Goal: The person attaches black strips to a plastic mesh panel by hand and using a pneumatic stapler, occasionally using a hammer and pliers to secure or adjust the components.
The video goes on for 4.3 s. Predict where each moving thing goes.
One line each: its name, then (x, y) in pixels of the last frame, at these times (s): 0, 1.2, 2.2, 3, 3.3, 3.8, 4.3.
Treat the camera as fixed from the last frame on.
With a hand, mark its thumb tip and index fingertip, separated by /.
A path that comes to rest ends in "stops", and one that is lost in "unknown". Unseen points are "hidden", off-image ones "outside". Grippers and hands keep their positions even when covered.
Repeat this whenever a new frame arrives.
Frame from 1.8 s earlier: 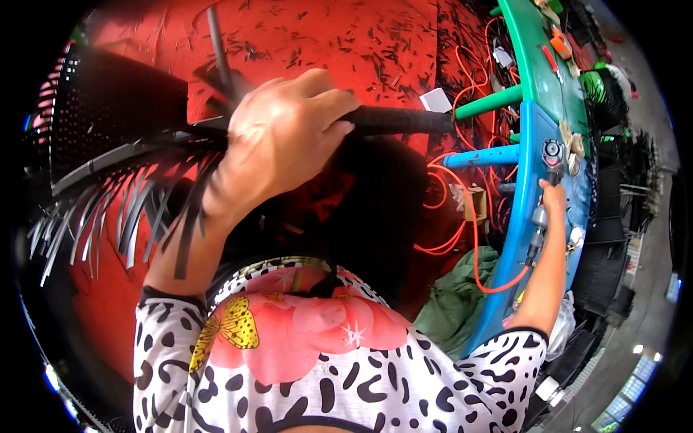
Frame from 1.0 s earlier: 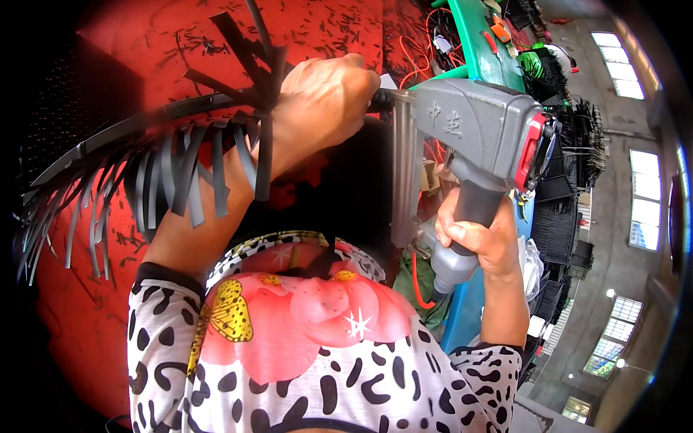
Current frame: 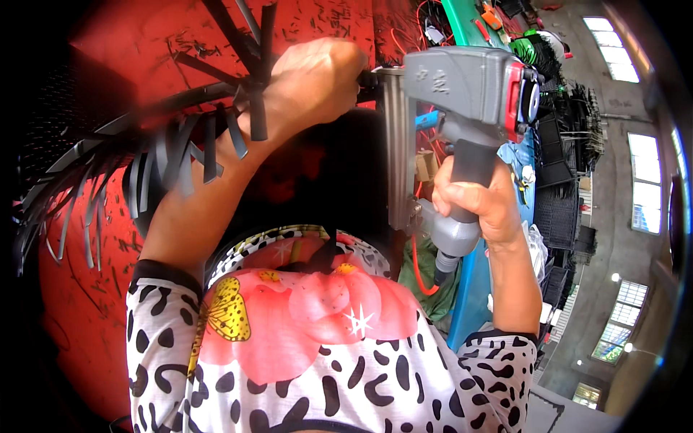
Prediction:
grey pneumatic stapler: (463, 121) (496, 126) stops
wooden-handled hammer: hidden (498, 208) (423, 48) (511, 167) (504, 186) stops
black woven mesh panel: (114, 114) (285, 66) (115, 68) (302, 70) (299, 72) (301, 73) (305, 69)
left hand: (347, 78)/(352, 63) (287, 35)/outside (325, 4)/outside (302, 13)/outside (288, 6)/outside (278, 7)/outside (292, 20)/outside
right hand: (452, 185)/(446, 181) (498, 190)/(507, 191) (444, 102)/(445, 61) (508, 157)/(519, 153) (507, 172)/(511, 173) (502, 193)/(503, 188) (531, 201)/(533, 199)

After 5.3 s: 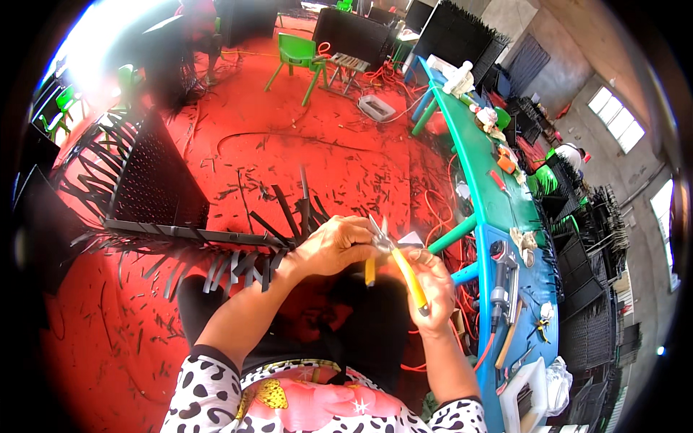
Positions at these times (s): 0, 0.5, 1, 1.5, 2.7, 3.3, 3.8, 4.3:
yellow-handled pliers: (392, 258) (392, 269) (377, 273) (376, 274) (404, 262) (527, 288) (507, 339) (507, 339)
black woven mesh panel: (168, 206) (172, 203) (177, 201) (176, 201) (217, 225) (219, 231) (212, 229) (203, 223)
left hand: (375, 254)/(375, 247) (372, 255)/(375, 244) (364, 259)/(372, 248) (372, 254)/(380, 241) (352, 253)/(382, 223) (358, 247)/(380, 213) (362, 242)/(373, 211) (364, 248)/(375, 210)
right hand: (424, 276)/(407, 253) (399, 296)/(360, 261) (353, 299)/(357, 264) (339, 315)/(372, 253) (426, 278)/(419, 243) (515, 291)/(528, 287) (414, 258)/(421, 235) (364, 252)/(369, 239)

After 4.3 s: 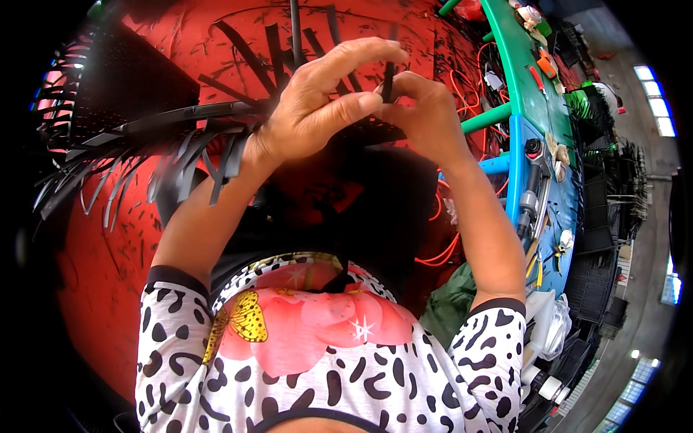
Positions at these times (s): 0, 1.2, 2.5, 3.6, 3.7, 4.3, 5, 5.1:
black woven mesh panel: (141, 97) (161, 113) (183, 88) (174, 93) (173, 94) (166, 103) (211, 99) (222, 91)
black plastic strip: (389, 81) (397, 90) (379, 90) (375, 120) (375, 119) (385, 112) hidden hidden
left hand: (374, 95)/(394, 44) (372, 135)/(368, 122) (361, 116)/(384, 102) (353, 112)/(374, 100) (353, 111)/(374, 99) (363, 131)/(364, 112) (359, 122)/(366, 110) (363, 119)/(370, 107)
right hand: (376, 113)/(384, 97) (388, 48)/(392, 71) (386, 81)/(371, 79) (374, 128)/(385, 116) (373, 124)/(382, 116) (389, 95)/(393, 89) (376, 60)/(381, 56) (454, 73)/(464, 63)

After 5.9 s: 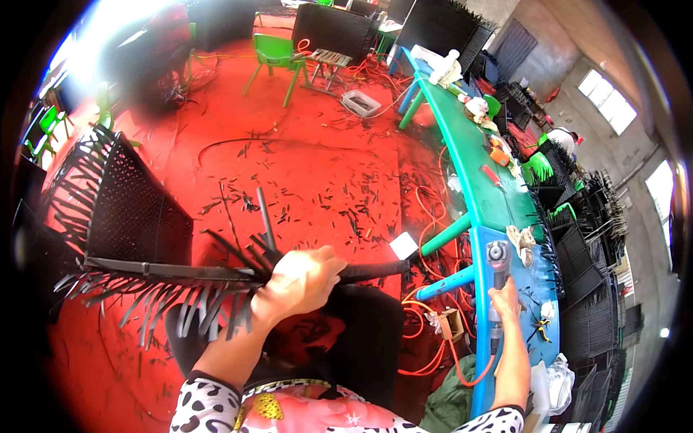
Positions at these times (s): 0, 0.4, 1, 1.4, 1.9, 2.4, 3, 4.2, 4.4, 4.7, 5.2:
grey pneumatic stapler: (499, 276) (479, 274) (378, 322) (347, 315) (332, 337) (488, 303) (466, 306) stops
yellow-handled pliers: (515, 345) (515, 345) (515, 345) (515, 345) (515, 345) (515, 345) (517, 345) (390, 269) (387, 267) (449, 261) hidden
black woven mesh panel: (146, 233) (149, 232) (164, 253) (169, 252) (162, 249) (222, 264) (317, 265) (188, 255) (192, 255) stops
black plastic strip: hidden hidden hidden hidden hidden hidden (318, 217) (354, 256) (356, 259) hidden hidden
left hand: (334, 278)/(340, 264) (336, 260)/(342, 249) (340, 274)/(348, 262) (341, 272)/(347, 263) (338, 271)/(343, 259) (338, 266)/(342, 228) (311, 231)/(320, 198) (337, 267)/(350, 245) (339, 270)/(355, 248) (336, 265)/(352, 239) (346, 243)/(351, 218)
right hand: (494, 288)/(506, 277) (467, 315)/(468, 312) (405, 373)/(404, 330) (403, 367)/(397, 327) (416, 366)/(416, 358) (481, 299)/(500, 285) (514, 339)/(530, 340) (393, 280)/(394, 254) (393, 273)/(392, 251) (431, 267)/(443, 244) (472, 294)/(482, 277)

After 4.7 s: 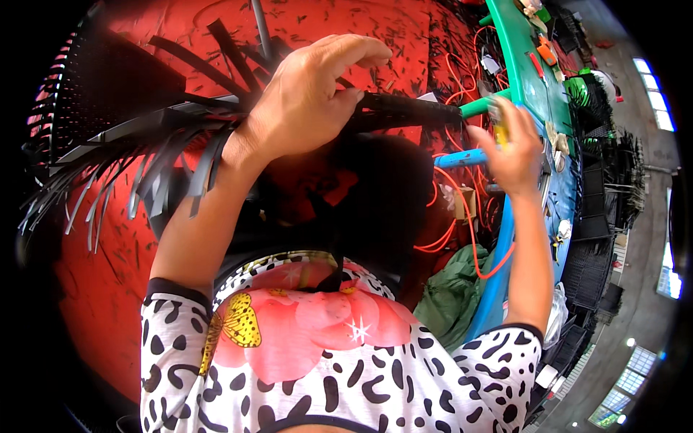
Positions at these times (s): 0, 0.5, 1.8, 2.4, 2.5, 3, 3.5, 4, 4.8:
yellow-handled pliers: (500, 128) hidden (533, 268) stops
black woven mesh panel: (135, 97) (123, 93) (121, 115) (127, 112) (126, 114) (127, 111) (126, 126) (138, 116) (145, 99)
black plastic strip: hidden hidden (456, 86) (463, 80) (451, 73) (464, 96) (464, 92) (378, 85) (388, 61)
left hand: (352, 87)/(382, 50) (374, 41)/(384, 16) (382, 97)/(389, 71) (402, 304)/(428, 296) (391, 222)/(414, 204) (380, 116)/(380, 92) (371, 132)/(357, 112) (372, 129)/(361, 114) (356, 106)/(374, 86)
right hand: (479, 127)/(498, 103) (515, 180)/(528, 165) (416, 92)/(412, 97) (431, 80)/(420, 94) (423, 70)/(412, 86) (436, 88)/(428, 109) (441, 108)/(435, 133) (357, 47)/(377, 58) (396, 21)/(391, 45)

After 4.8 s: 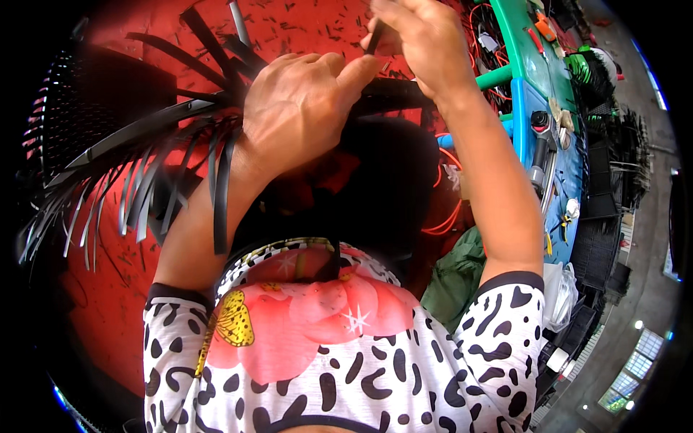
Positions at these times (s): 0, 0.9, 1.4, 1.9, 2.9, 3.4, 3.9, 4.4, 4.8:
black woven mesh panel: (130, 103) (130, 100) (144, 80) (137, 81) (132, 87) (118, 103) (116, 112) (126, 96) (157, 81)
black plastic strip: (375, 39) (378, 47) (354, 36) (352, 31) (360, 52) (361, 79) (388, 82) (354, 43) (346, 37)
left hand: (345, 88)/(362, 65) (365, 87)/(346, 73) (343, 64)/(363, 45) (341, 65)/(363, 45) (327, 79)/(364, 54) (334, 76)/(354, 53) (344, 95)/(362, 67) (344, 90)/(344, 64) (340, 75)/(349, 53)
right hand: outside/(377, 23) outside/(398, 10) (333, 21)/(351, 30) (366, 35)/(348, 31) (365, 71)/(343, 73) (362, 84)/(370, 77) (397, 79)/(411, 69) (351, 22)/(352, 21) (358, 9)/(359, 8)

